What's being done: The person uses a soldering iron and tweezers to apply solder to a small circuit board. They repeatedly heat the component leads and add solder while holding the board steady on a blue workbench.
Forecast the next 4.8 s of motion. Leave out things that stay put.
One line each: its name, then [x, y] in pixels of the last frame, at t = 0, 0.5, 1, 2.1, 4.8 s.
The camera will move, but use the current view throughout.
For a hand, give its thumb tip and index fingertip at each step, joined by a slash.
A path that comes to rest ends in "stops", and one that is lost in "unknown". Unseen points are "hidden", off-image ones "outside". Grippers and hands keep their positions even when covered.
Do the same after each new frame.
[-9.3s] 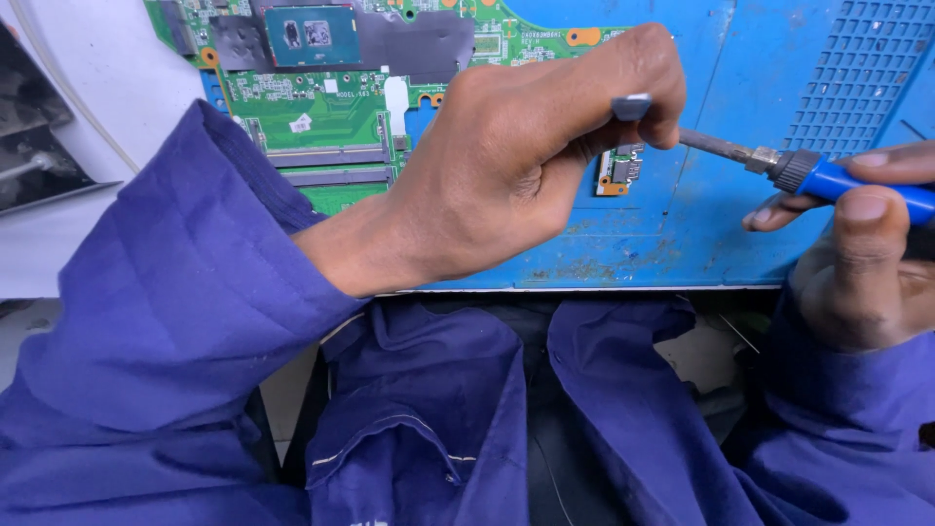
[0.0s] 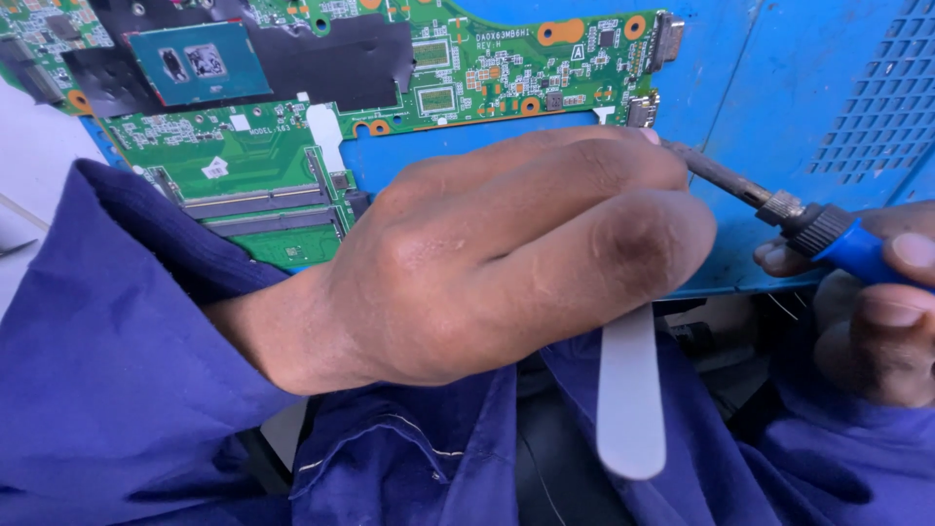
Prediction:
blue-handled soldering iron: hidden hidden [827, 224] [888, 88] hidden
metal tweezers: [630, 358] [617, 348] [627, 352] [543, 120] [523, 112]
left hand: [651, 217]/[677, 221] [650, 236]/[674, 218] [644, 220]/[669, 218] [604, 209]/[604, 180] [550, 199]/[564, 164]

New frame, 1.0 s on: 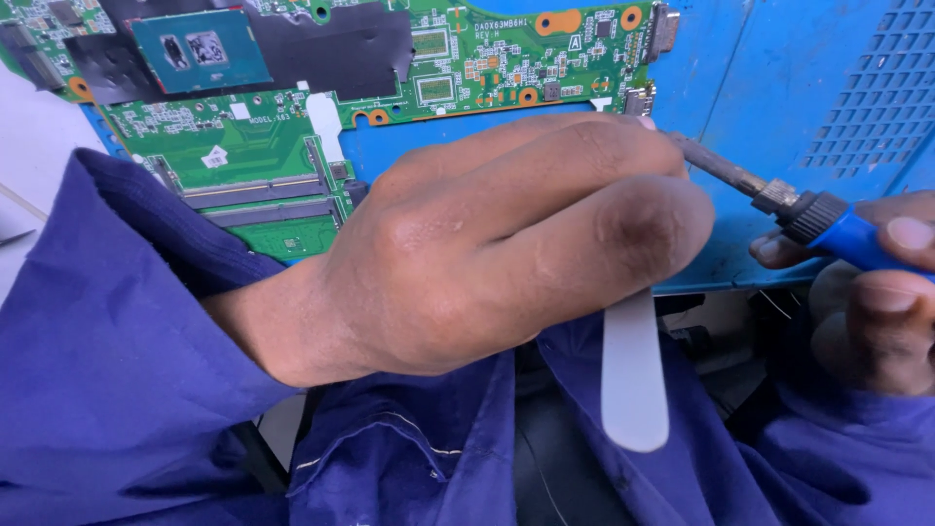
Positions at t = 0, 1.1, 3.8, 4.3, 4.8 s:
blue-handled soldering iron: [824, 222] [881, 88] hidden hidden [822, 239]
metal tweezers: [633, 336] [552, 110] [530, 107] stops
left hand: [647, 211]/[674, 201] [611, 196]/[611, 167] [556, 191]/[570, 156] [545, 187]/[559, 153] [537, 184]/[547, 149]
right hand: outside outside/[913, 53] unknown

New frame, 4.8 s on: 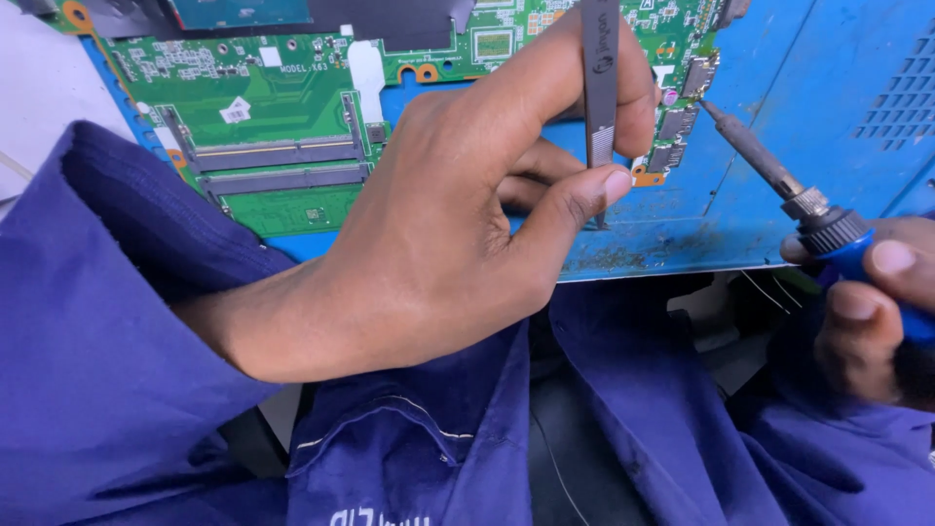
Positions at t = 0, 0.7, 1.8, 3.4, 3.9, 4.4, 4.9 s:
blue-handled soldering iron: [839, 238] [820, 230] [810, 231] hidden hidden [809, 235] [799, 234]
metal tweezers: [600, 91] [589, 103] [580, 105] [579, 102] stops
left hand: [596, 173]/[630, 134] [586, 173]/[602, 148] [588, 170]/[597, 145] [586, 167]/[597, 134] [592, 166]/[602, 140] [590, 168]/[607, 141] [589, 164]/[598, 143]
right hand: [864, 290]/[893, 244] [843, 284]/[873, 248] [833, 287]/[854, 256] unknown

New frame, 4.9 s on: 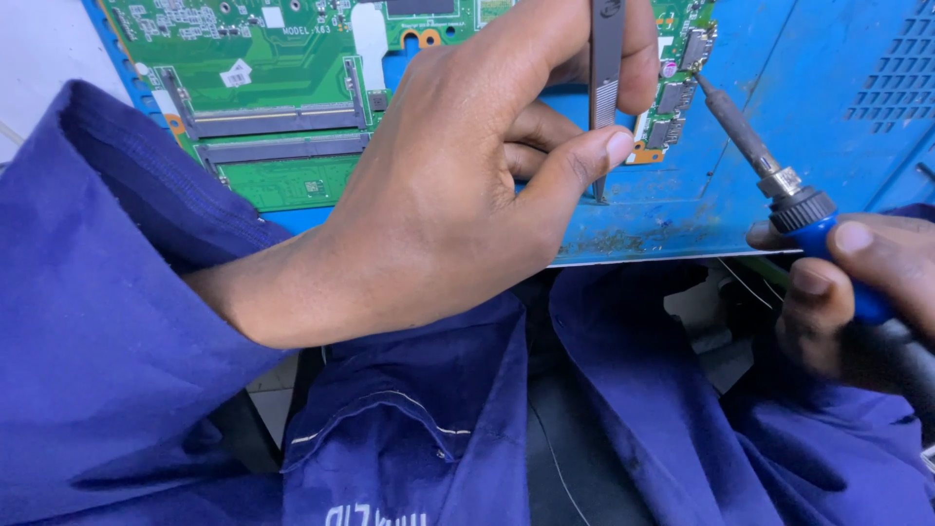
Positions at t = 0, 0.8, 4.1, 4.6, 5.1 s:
blue-handled soldering iron: [805, 218] [797, 226] [737, 81] [724, 54] [722, 63]
metal tweezers: [605, 63] [606, 66] [687, 286] [694, 242] [656, 137]
left hand: [607, 133]/[621, 104] [606, 139]/[627, 104] [760, 156]/[779, 163] [743, 127]/[798, 153] [728, 107]/[796, 128]
right hand: [832, 273]/[858, 243] [807, 279]/[847, 256] [760, 135]/[767, 135] [796, 97]/[772, 96] [748, 119]/[751, 120]

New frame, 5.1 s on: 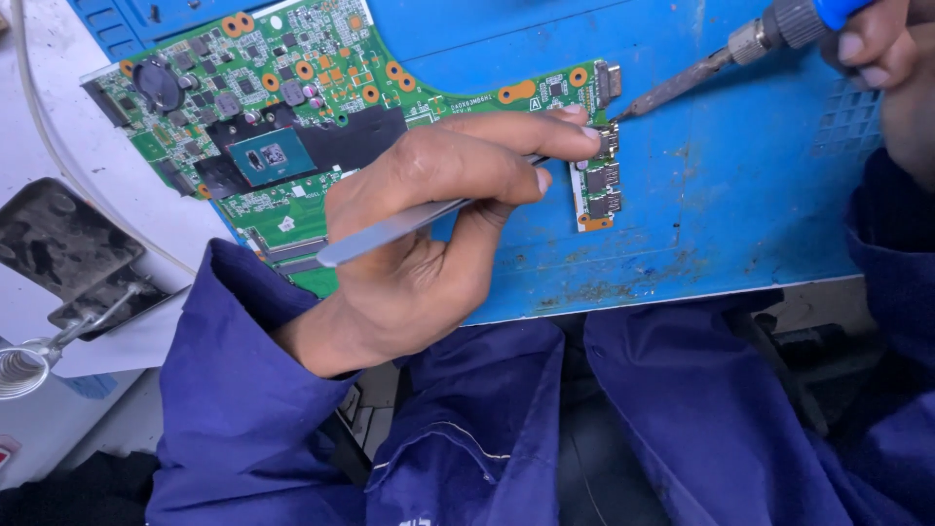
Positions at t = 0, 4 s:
metal tweezers: [424, 215] [357, 135]
left hand: [510, 171]/[531, 191] [423, 80]/[434, 118]

